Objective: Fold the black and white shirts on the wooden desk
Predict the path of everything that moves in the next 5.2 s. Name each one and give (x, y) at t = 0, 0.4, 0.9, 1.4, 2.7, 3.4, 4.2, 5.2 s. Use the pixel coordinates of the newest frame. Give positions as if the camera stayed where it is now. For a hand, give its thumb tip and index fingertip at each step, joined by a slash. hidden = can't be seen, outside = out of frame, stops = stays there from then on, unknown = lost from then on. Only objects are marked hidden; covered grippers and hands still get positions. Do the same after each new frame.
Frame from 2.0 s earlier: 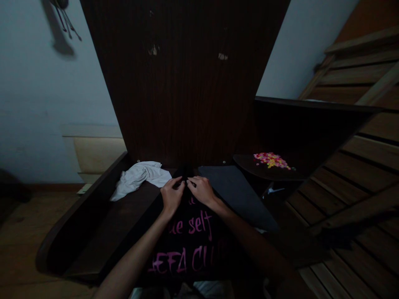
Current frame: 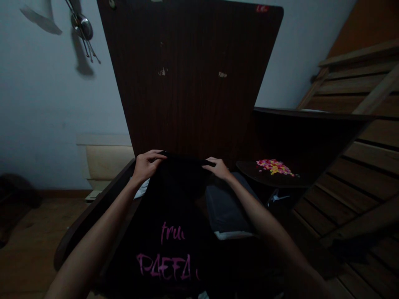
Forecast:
black T-shirt with pink lettering: (171, 231) (178, 210) (178, 227) (179, 226) (181, 229) (181, 229) (184, 224) (180, 218)
left hand: (163, 158)/(167, 160) (163, 132)/(162, 130) (175, 166)/(176, 164) (178, 164)/(177, 163) (187, 167)/(183, 166) (187, 179)/(185, 182) (180, 192)/(178, 198) (177, 192)/(176, 191)
right hand: (202, 166)/(203, 167) (218, 128)/(224, 118) (218, 173)/(213, 163) (216, 168)/(215, 167) (191, 167)/(191, 168) (196, 160)/(195, 161) (209, 148)/(208, 149) (221, 145)/(216, 138)

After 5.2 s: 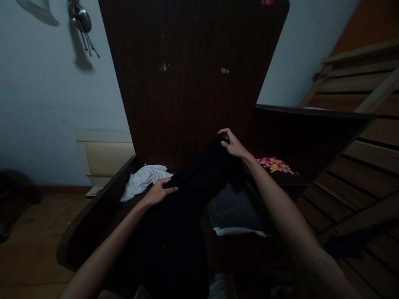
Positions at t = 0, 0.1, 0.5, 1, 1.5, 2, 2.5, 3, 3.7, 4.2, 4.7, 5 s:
black T-shirt with pink lettering: (181, 214) (181, 214) (181, 213) (183, 210) (179, 190) (185, 165) (190, 196) (190, 211) (187, 212) (186, 211) (188, 211) (187, 183)
left hand: (178, 188)/(177, 187) (178, 188)/(175, 188) (176, 180)/(176, 187) (179, 195)/(177, 196) (149, 185)/(147, 187) (130, 167)/(134, 159) (152, 166)/(156, 164) (145, 197)/(141, 200) (136, 209)/(130, 211) (129, 193)/(131, 190) (135, 192)/(136, 192) (113, 162)/(115, 166)
right hand: (222, 143)/(217, 135) (222, 145)/(216, 141) (218, 149)/(217, 147) (226, 130)/(226, 127) (231, 116)/(231, 114) (250, 98)/(250, 96) (251, 147)/(251, 145) (239, 177)/(239, 176) (240, 180)/(239, 178) (240, 179)/(239, 179) (243, 171)/(242, 170) (257, 147)/(258, 146)

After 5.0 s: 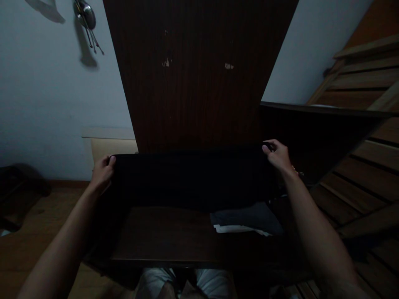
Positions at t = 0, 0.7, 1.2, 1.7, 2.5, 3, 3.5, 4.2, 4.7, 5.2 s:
black T-shirt with pink lettering: (188, 180) (196, 197) (198, 198) (198, 200) (196, 200) (195, 200) stops
left hand: (116, 158)/(118, 162) (126, 219)/(136, 213) (128, 219)/(128, 218) (133, 220)/(142, 211) (131, 207)/(134, 202) (126, 209)/(130, 206) (190, 222)/(194, 220) (215, 218)/(219, 216) (218, 220)/(223, 217) (215, 203)/(218, 203)
right hand: (260, 146)/(262, 144) (270, 199)/(269, 197) (274, 209)/(268, 206) (266, 213)/(260, 210) (253, 208)/(248, 201) (244, 210)/(235, 206) (237, 211)/(226, 207) (234, 211)/(225, 207) (236, 220)/(228, 213) (255, 210)/(247, 205)

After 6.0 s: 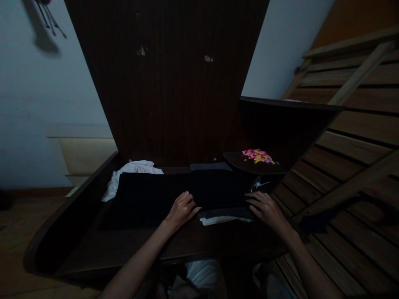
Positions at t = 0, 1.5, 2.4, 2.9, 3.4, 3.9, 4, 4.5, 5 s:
black T-shirt with pink lettering: (178, 196) (173, 189) (173, 191) (175, 186) (174, 182) (176, 167) (176, 168) (175, 177) (175, 167)
left hand: (199, 207)/(195, 208) (193, 177)/(192, 178) (191, 197)/(190, 194) (185, 201)/(186, 199) (164, 192)/(165, 196) (148, 168)/(144, 169) (146, 172)/(143, 173) (146, 194)/(151, 192) (133, 174)/(130, 177)
right hand: (250, 204)/(244, 203) (241, 167)/(243, 165) (239, 154)/(236, 152) (238, 152)/(236, 150) (236, 148)/(235, 146) (231, 131)/(230, 130) (229, 131)/(228, 130) (230, 134)/(231, 132) (236, 138)/(237, 136)

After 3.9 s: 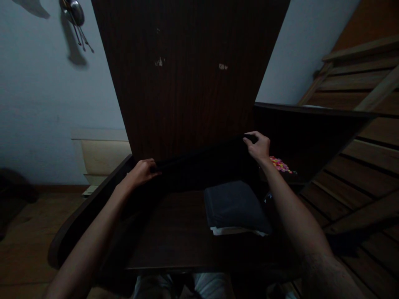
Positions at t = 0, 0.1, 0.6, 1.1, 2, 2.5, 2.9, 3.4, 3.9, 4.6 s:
black T-shirt with pink lettering: (187, 172) (187, 172) (186, 181) (186, 171) (184, 165) (186, 198) (186, 198) (186, 200) (184, 194) (187, 197)
left hand: (160, 172)/(156, 172) (158, 175)/(155, 176) (157, 197)/(161, 195) (146, 177)/(143, 179) (116, 150)/(111, 146) (133, 168)/(131, 165) unknown
right hand: (244, 137)/(243, 135) (242, 137)/(241, 135) (243, 140)/(244, 138) (249, 144)/(250, 142) (263, 138)/(265, 137) (243, 159)/(240, 157) (238, 167)/(236, 165) (233, 173)/(235, 171) (235, 173)/(233, 167) (195, 179)/(193, 175)

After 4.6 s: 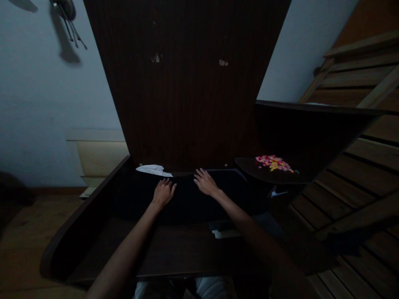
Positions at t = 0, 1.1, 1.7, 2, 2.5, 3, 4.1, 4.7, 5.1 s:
black T-shirt with pink lettering: (187, 199) (189, 198) (192, 197) stops
left hand: (175, 185)/(173, 184) (159, 213)/(158, 199) (127, 196)/(115, 190) (129, 199)/(118, 195) (130, 194)/(129, 194) (121, 192)/(119, 189) (125, 198)/(121, 193) (117, 215)/(114, 208) (145, 190)/(144, 180)
right hand: (195, 180)/(193, 176) (219, 179)/(220, 173) (171, 204)/(171, 194) (161, 211)/(162, 200) (163, 205)/(163, 200) (177, 181)/(177, 177) (141, 173)/(140, 170) (144, 177)/(145, 174) (152, 178)/(156, 176)

